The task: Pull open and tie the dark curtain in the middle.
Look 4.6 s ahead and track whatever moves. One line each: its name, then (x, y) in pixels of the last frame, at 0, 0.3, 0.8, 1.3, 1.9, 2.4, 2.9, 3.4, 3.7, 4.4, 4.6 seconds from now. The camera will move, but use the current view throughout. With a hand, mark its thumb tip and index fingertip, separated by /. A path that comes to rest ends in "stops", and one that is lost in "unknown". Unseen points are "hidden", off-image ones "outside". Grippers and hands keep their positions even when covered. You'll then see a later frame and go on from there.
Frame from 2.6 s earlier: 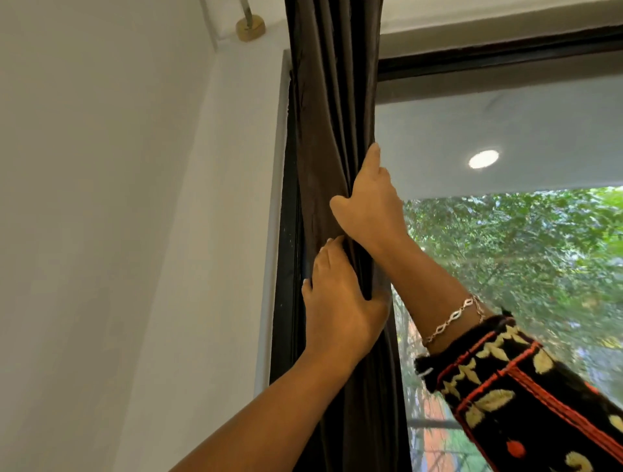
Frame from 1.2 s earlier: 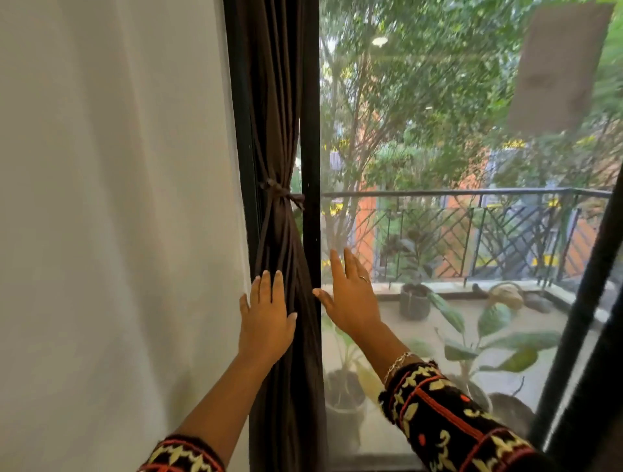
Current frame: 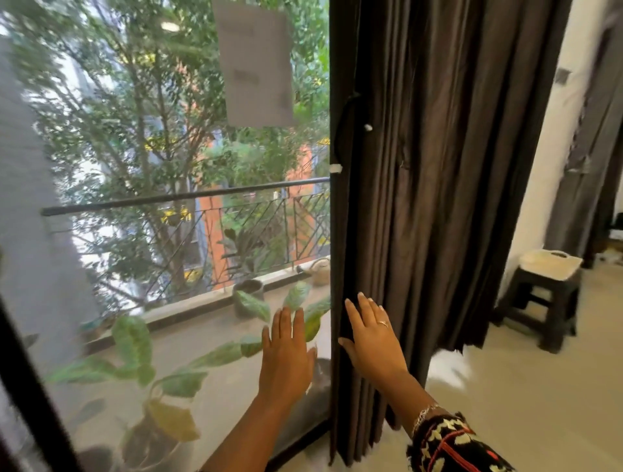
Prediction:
dark brown curtain: (385, 185) (385, 185) (385, 185) (385, 185) (357, 16) outside outside outside outside outside outside
left hand: (316, 333)/(298, 296) (348, 262)/(333, 232) (361, 168)/(353, 140) (362, 60)/(364, 36) outside outside outside outside outside outside outside
right hand: (339, 328)/(350, 289) (367, 286)/(375, 251) (373, 171)/(380, 143) (374, 63)/(382, 30) outside outside outside outside outside outside outside

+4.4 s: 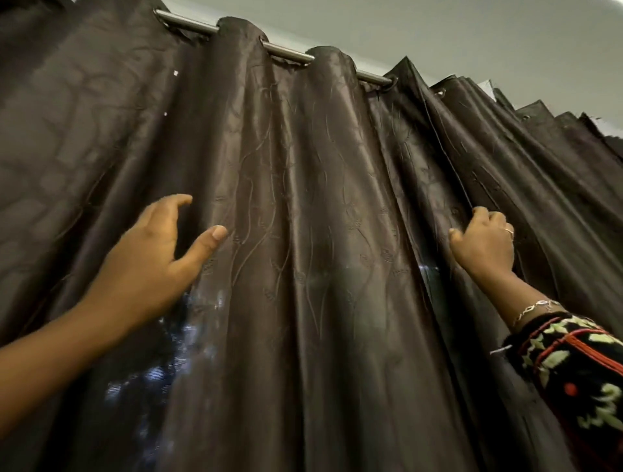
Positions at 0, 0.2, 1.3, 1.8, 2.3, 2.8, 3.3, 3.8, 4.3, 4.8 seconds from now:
dark brown curtain: (273, 263) (288, 260) (212, 265) (211, 261) (248, 253) (196, 260) (151, 263) (126, 268) (274, 266) (263, 267)
left hand: (229, 232)/(196, 194) (271, 236)/(225, 194) (239, 246)/(170, 219) (258, 245)/(255, 250) (357, 240)/(361, 246) (200, 225)/(157, 203) outside outside (322, 297)/(319, 300) (250, 251)/(228, 280)
right hand: (453, 230)/(480, 217) (461, 236)/(484, 229) (363, 224)/(365, 232) (361, 231)/(360, 240) (374, 243)/(373, 255) (357, 263)/(368, 279) (362, 277)/(362, 289) (363, 273)/(363, 285) (386, 288)/(386, 301) (378, 273)/(381, 285)

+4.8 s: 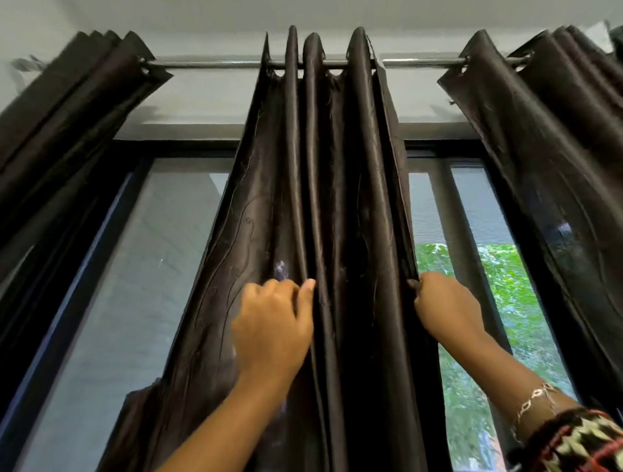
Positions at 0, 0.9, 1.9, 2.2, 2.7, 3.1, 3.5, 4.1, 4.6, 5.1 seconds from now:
dark brown curtain: (316, 282) (275, 284) (250, 359) (260, 417) (249, 447) (249, 447) outside outside outside outside
brown tie-back strap with white tips: hidden hidden (141, 412) (137, 426) stops
left hand: (300, 279)/(289, 296) (200, 351)/(176, 333) (157, 417)/(153, 390) (187, 465)/(177, 423) outside outside outside outside outside outside
right hand: (419, 282)/(421, 293) (360, 287)/(351, 294) (344, 302)/(338, 303) (387, 381)/(393, 385) outside outside outside outside outside outside

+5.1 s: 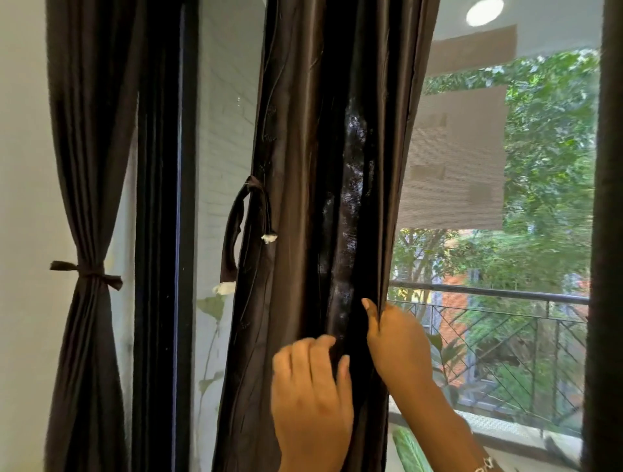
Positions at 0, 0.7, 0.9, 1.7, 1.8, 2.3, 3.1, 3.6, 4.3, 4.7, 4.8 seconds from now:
dark brown curtain: (316, 238) (320, 225) (316, 225) (325, 222) (326, 223) (332, 222) (336, 208) (339, 196) (332, 188) (317, 184) (316, 183)
brown tie-back strap with white tips: (245, 200) (245, 200) (245, 200) (245, 200) (245, 200) (245, 200) (301, 197) (309, 191) (274, 185) (285, 185) (288, 186)
left hand: (349, 359)/(334, 340) (368, 386)/(344, 338) (360, 376)/(319, 315) (281, 316)/(262, 298) (275, 313)/(266, 300) (305, 351)/(306, 347) (342, 225)/(290, 174) (317, 199)/(311, 180) (307, 199)/(307, 193) (319, 187)/(329, 188) (327, 189)/(337, 192)
right hand: (363, 294)/(370, 317) (326, 303)/(341, 339) (331, 305)/(336, 321) (325, 299)/(331, 311) (327, 299)/(332, 310) (307, 295)/(309, 320) (289, 311)/(307, 300) (269, 314)/(290, 319) (339, 204)/(342, 197) (312, 227)/(320, 192) (299, 235)/(304, 206)

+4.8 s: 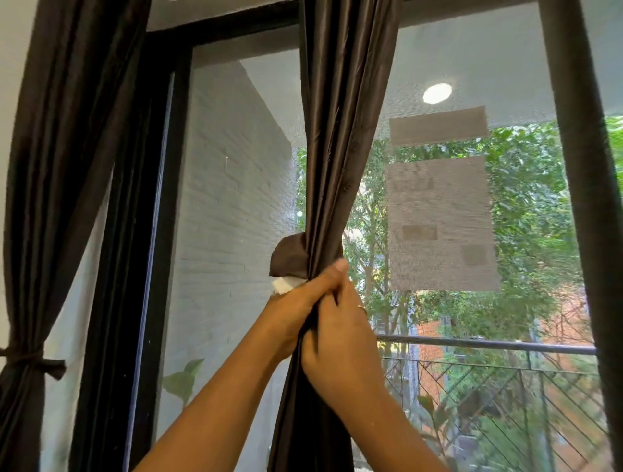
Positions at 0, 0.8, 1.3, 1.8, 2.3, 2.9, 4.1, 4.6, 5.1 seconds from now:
dark brown curtain: (324, 253) (314, 258) (324, 260) (333, 242) (343, 243) (343, 233) (342, 250) (346, 247) (354, 244)
brown tie-back strap with white tips: (290, 255) (350, 277) (314, 260) (342, 252) (344, 258) (342, 246) (348, 264) (344, 260) (344, 261)
left hand: (340, 262)/(347, 262) (329, 269)/(349, 276) (336, 278)/(304, 229) (348, 265)/(327, 206) (324, 245)/(341, 238) (326, 241)/(337, 232) (319, 252)/(341, 251) (309, 241)/(331, 242) (316, 260)/(330, 258)
right hand: (306, 314)/(309, 278) (358, 297)/(355, 276) (374, 246)/(347, 233) (343, 267)/(331, 235) (372, 239)/(352, 234) (359, 246)/(348, 229) (346, 292)/(349, 280) (365, 277)/(369, 284) (370, 293)/(387, 308)

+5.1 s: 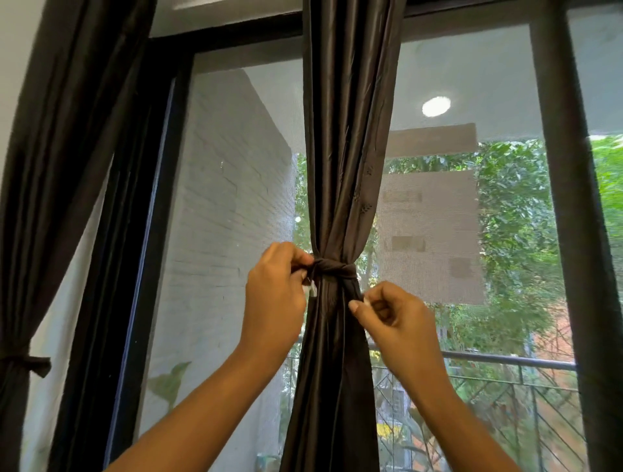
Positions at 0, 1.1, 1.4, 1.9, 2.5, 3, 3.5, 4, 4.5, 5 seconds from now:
dark brown curtain: (334, 253) (347, 198) (349, 171) (354, 168) (389, 155) (306, 162) (318, 187) (315, 226) (327, 262) (327, 262)
left hand: (297, 268)/(310, 266) (325, 160)/(305, 144) (351, 122)/(330, 110) (361, 151)/(355, 109) (372, 136)/(365, 71) (288, 149)/(281, 93) (309, 180)/(294, 136) (312, 239)/(295, 192) (330, 337)/(302, 273) (335, 441)/(310, 358)
right hand: (348, 302)/(362, 317) (373, 148)/(372, 154) (365, 52)/(384, 64) (324, 55)/(320, 33) (367, 6)/outside (284, 38)/(288, 1) (301, 102)/(326, 44) (340, 189)/(357, 160) (354, 300)/(368, 267) (366, 405)/(385, 349)

